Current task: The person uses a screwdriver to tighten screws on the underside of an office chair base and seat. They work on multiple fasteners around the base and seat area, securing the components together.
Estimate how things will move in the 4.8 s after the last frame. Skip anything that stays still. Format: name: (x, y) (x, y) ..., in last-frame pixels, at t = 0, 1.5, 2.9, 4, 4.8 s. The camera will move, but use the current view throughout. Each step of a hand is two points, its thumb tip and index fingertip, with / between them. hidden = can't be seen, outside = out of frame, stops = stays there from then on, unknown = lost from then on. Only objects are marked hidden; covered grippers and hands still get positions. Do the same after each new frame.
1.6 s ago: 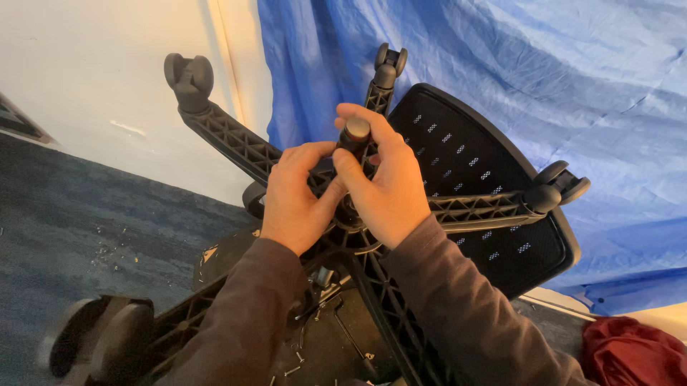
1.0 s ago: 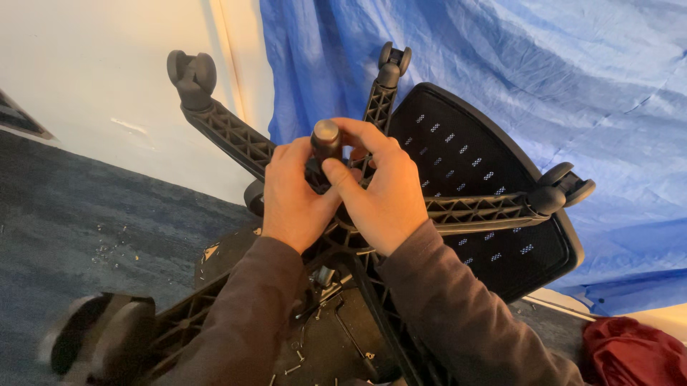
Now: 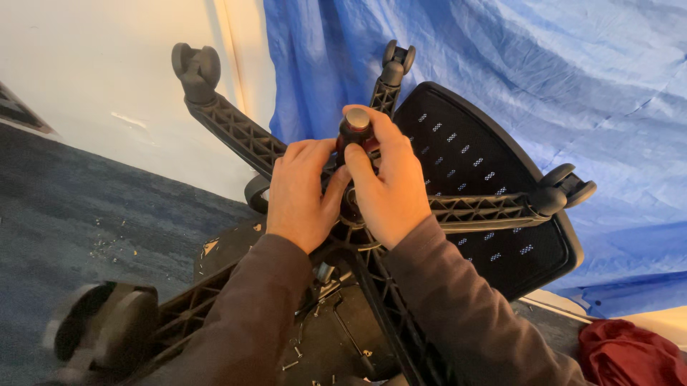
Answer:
black and red screwdriver: (353, 137) (355, 142) (357, 138) (414, 119) (391, 133)
left hand: (350, 171)/(341, 144) (351, 171)/(340, 146) (353, 169)/(343, 142) (358, 193)/(337, 159) (357, 179)/(350, 153)
right hand: (347, 148)/(347, 112) (339, 155)/(346, 111) (349, 147)/(350, 102) (419, 111)/(428, 77) (385, 136)/(387, 107)

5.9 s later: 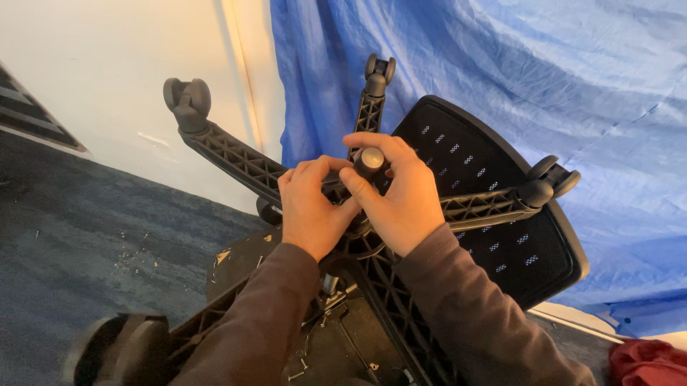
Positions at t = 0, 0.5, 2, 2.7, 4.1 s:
black and red screwdriver: (365, 170) (361, 162) (354, 161) (375, 164) (359, 171)
left hand: (362, 193)/(348, 173) (369, 188)/(356, 162) (361, 183)/(348, 153) (372, 192)/(358, 158) (362, 189)/(340, 160)
right hand: (346, 176)/(350, 139) (351, 174)/(361, 132) (349, 174)/(355, 134) (359, 173)/(370, 129) (343, 178)/(346, 139)

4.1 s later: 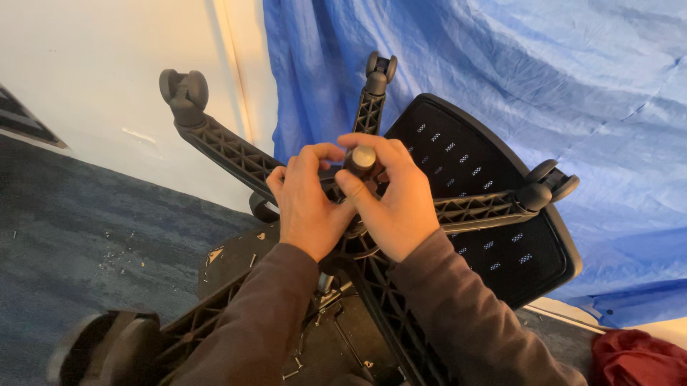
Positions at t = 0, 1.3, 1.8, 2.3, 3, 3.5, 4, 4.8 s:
black and red screwdriver: (360, 169) (364, 156) (374, 172) (362, 155) (366, 157) (372, 165) (365, 167) (403, 165)
left hand: (362, 188)/(339, 159) (363, 184)/(347, 163) (364, 191)/(346, 172) (367, 186)/(352, 159) (368, 185)/(353, 156) (363, 189)/(350, 169) (365, 192)/(351, 163) (370, 198)/(374, 169)
right hand: (343, 177)/(347, 137) (362, 169)/(368, 137) (353, 176)/(357, 146) (360, 169)/(364, 133) (360, 172)/(367, 135) (354, 177)/(358, 138) (352, 179)/(371, 133) (388, 163)/(398, 139)

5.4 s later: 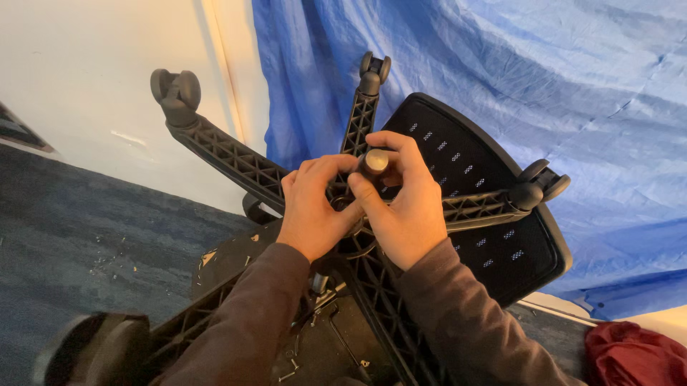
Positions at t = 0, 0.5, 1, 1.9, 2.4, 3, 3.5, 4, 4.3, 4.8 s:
black and red screwdriver: (369, 173) (352, 170) (361, 175) (361, 159) (356, 175) (369, 164) (358, 171) (372, 154) (369, 167) (363, 155)
right hand: (357, 180)/(372, 142) (338, 193)/(355, 150) (350, 185)/(355, 161) (355, 173)/(360, 137) (338, 188)/(346, 152) (355, 174)/(357, 135) (342, 183)/(347, 154) (364, 166)/(367, 128) (350, 179)/(359, 135) (356, 170)/(358, 131)

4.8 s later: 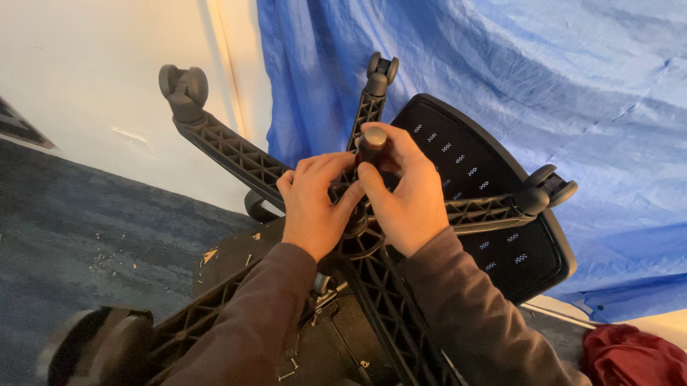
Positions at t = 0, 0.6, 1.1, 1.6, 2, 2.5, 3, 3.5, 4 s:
black and red screwdriver: (369, 152) (429, 146) (448, 161) (409, 181) (396, 174) (380, 168) (393, 165) (380, 176) (384, 165)
left hand: (366, 185)/(356, 160) (364, 205)/(366, 173) (366, 201)/(374, 179) (389, 210)/(375, 181) (384, 206)/(368, 182) (383, 203)/(371, 178) (387, 203)/(377, 177) (375, 207)/(359, 186) (383, 201)/(379, 170)
right hand: (362, 167)/(364, 127) (432, 125)/(450, 97) (445, 139)/(467, 125) (379, 180)/(392, 155) (375, 182)/(394, 154) (374, 179)/(383, 146) (376, 181)/(382, 145) (367, 188)/(373, 155) (383, 179)/(386, 144)

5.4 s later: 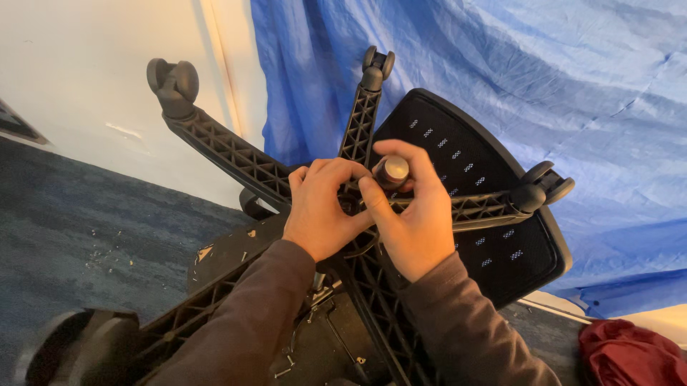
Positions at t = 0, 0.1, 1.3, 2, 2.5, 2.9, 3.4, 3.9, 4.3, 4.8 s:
black and red screwdriver: (388, 178) (389, 165) (385, 170) (380, 165) (367, 179) (373, 176) (416, 167) (414, 179) (401, 173) (390, 175)
left hand: (376, 209)/(367, 181) (380, 204)/(374, 177) (375, 207)/(362, 183) (377, 206)/(364, 176) (373, 208)/(357, 181) (369, 210)/(357, 185) (370, 221)/(365, 208) (364, 219)/(368, 210) (376, 219)/(378, 192) (383, 215)/(371, 188)
right hand: (367, 185)/(384, 148) (371, 175)/(386, 150) (380, 179)/(379, 148) (376, 181)/(374, 152) (353, 192)/(366, 162) (356, 191)/(366, 161) (415, 162)/(419, 144) (402, 182)/(412, 161) (386, 189)/(398, 155) (370, 190)/(378, 160)

